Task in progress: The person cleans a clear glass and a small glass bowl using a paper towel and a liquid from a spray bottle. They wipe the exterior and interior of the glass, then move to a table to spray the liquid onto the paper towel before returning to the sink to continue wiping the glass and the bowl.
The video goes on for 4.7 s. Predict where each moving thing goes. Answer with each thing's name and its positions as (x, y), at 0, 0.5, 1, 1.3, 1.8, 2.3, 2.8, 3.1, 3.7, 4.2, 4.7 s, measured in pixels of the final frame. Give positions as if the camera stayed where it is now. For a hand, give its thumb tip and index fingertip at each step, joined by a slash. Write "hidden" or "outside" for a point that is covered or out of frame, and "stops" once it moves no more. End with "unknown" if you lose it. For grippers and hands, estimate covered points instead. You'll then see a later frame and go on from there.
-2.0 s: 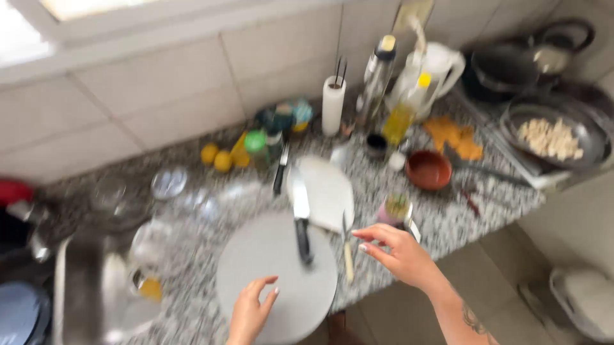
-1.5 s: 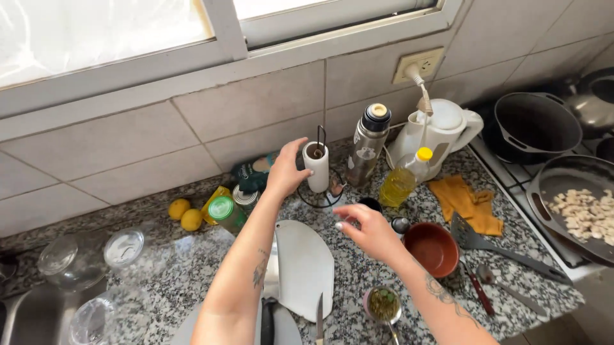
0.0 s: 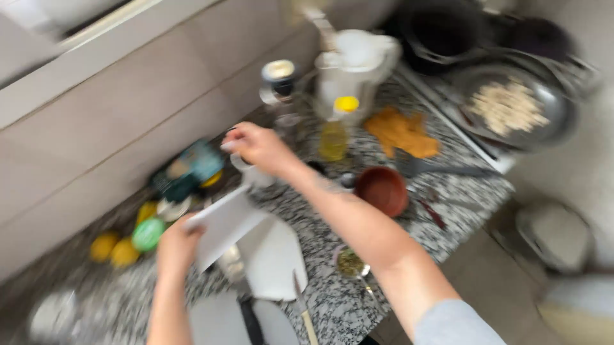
white paper towel sheet: (226, 226) outside outside (272, 305) (203, 312) outside outside outside outside outside outside
white paper towel roll: (253, 170) (270, 153) (270, 153) (270, 153) (270, 153) hidden hidden hidden hidden hidden hidden
left hand: (200, 232)/(202, 217) outside outside outside outside outside outside outside outside outside outside
right hand: (227, 146)/(229, 143) (241, 190)/(234, 183) outside (293, 306)/(287, 303) (209, 321)/(208, 291) outside outside outside outside outside outside

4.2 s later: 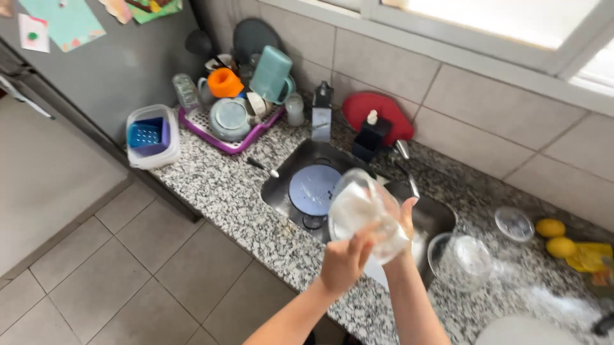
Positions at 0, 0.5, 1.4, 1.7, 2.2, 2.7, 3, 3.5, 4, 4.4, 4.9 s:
clear plastic bowl: (367, 215) (356, 210) (384, 228) (365, 225) (370, 229) (361, 262) (383, 237) (378, 231) (378, 240) (372, 225) (364, 244)
white paper towel sheet: (361, 217) (402, 224) (363, 219) (366, 226) (365, 232) (380, 258) (390, 234) (389, 216) (384, 214) (376, 225) (390, 286)
left hand: (373, 242)/(374, 222) (370, 245)/(385, 232) (357, 228)/(352, 200) (353, 216)/(351, 191) (353, 221)/(351, 193) (350, 250)/(348, 249) (359, 245)/(373, 241) (361, 253)/(374, 242) (353, 245)/(372, 238) (361, 257)/(369, 242) (367, 285)/(384, 276)
right hand: (414, 200)/(373, 185) (447, 216)/(420, 197) (370, 231)/(382, 201) (336, 279)/(358, 222) (372, 255)/(357, 231) (399, 275)/(382, 253) (378, 278)/(388, 245) (370, 249)/(382, 217) (383, 251)/(377, 207) (410, 224)/(369, 217) (411, 276)/(389, 275)

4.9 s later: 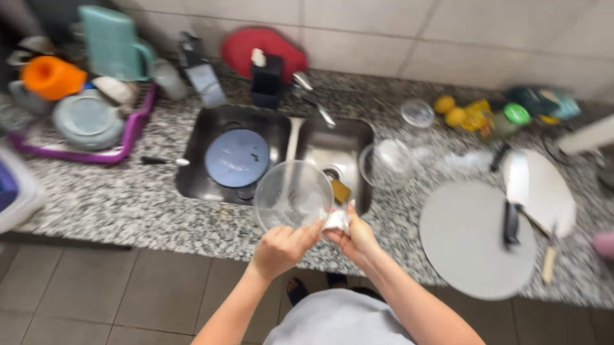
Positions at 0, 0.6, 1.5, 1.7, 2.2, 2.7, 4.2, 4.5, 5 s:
clear plastic bowl: (294, 198) (396, 231) (477, 232) stops
white paper towel sheet: (336, 220) (448, 279) outside outside outside outside hidden hidden outside
left hand: (312, 236)/(323, 220) (427, 281)/(437, 268) outside outside outside outside unknown
right hand: (350, 203)/(331, 212) (455, 274)/(448, 259) outside outside outside outside unknown

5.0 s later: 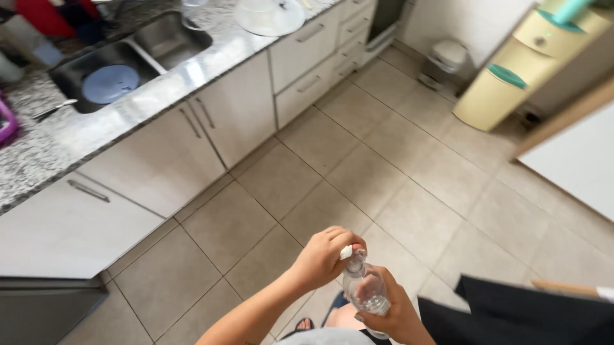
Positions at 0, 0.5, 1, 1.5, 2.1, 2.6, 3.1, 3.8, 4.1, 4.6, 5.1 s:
clear plastic bowl: (259, 11) (259, 11) (259, 11) (259, 11) (259, 11) (259, 11) (259, 11) (259, 11) (255, 6) outside outside
white paper towel sheet: (346, 252) (302, 106) (288, 29) outside outside outside outside (332, 0) outside outside outside
clear plastic bottle with white label: (366, 289) (338, 99) (305, 25) outside outside outside outside outside stops
left hand: (362, 249)/(360, 250) (301, 92)/(312, 92) (297, 30)/(296, 23) outside outside outside outside outside outside outside outside
right hand: (356, 314)/(361, 275) (342, 127)/(344, 101) (307, 41)/(302, 39) outside outside outside outside outside outside outside outside

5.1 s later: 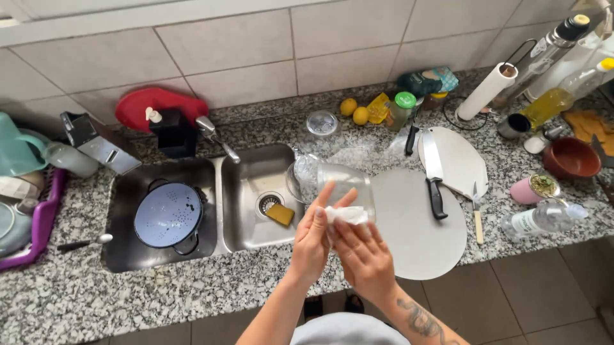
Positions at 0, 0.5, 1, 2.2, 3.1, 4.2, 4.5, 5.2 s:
clear plastic bowl: (344, 196) (347, 193) (334, 206) (366, 200) (364, 201) (352, 200) (352, 194) (356, 199)
white paper towel sheet: (347, 216) (352, 188) (333, 207) (373, 176) (367, 183) (366, 222) stops
left hand: (322, 208)/(330, 181) (335, 233)/(339, 201) (304, 206)/(322, 185) (362, 245)/(361, 205) (373, 260)/(363, 205) (342, 232)/(346, 193) (343, 230)/(349, 191) (343, 230)/(361, 211)
right hand: (339, 249)/(330, 229) (361, 221)/(356, 194) (343, 239)/(329, 221) (383, 182)/(370, 165) (377, 194)/(362, 170) (355, 258)/(346, 232) (360, 256)/(353, 230) (355, 252)/(349, 231)

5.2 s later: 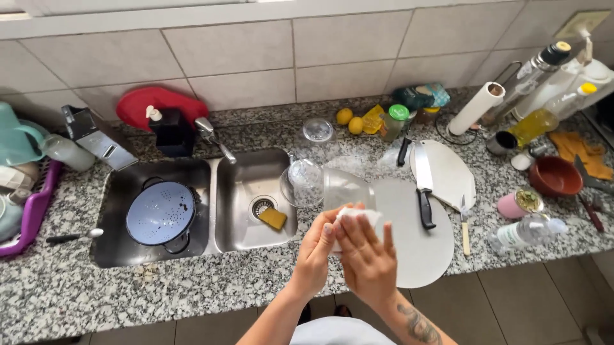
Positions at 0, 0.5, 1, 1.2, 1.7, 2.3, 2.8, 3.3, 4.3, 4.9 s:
clear plastic bowl: (346, 199) (348, 199) (346, 202) (347, 199) (351, 199) (360, 201) (337, 207) (350, 204) (354, 200) (346, 205)
white paper towel sheet: (355, 221) (354, 193) (347, 197) (350, 197) (358, 196) (355, 206) (416, 224) (376, 205) (364, 202) (357, 213)
left hand: (332, 226)/(350, 210) (339, 237)/(352, 215) (330, 226)/(345, 209) (334, 229)/(348, 212) (337, 231)/(351, 210) (342, 231)/(358, 231) (323, 214)/(333, 202) (340, 226)/(346, 207) (355, 236)/(354, 200) (351, 240)/(351, 204)
right hand: (343, 250)/(338, 228) (356, 208)/(350, 183) (340, 226)/(338, 199) (352, 222)/(345, 197) (357, 217)/(354, 189) (356, 220)/(349, 197) (434, 227)/(423, 213) (381, 228)/(377, 214) (364, 222)/(361, 217) (357, 228)/(351, 223)

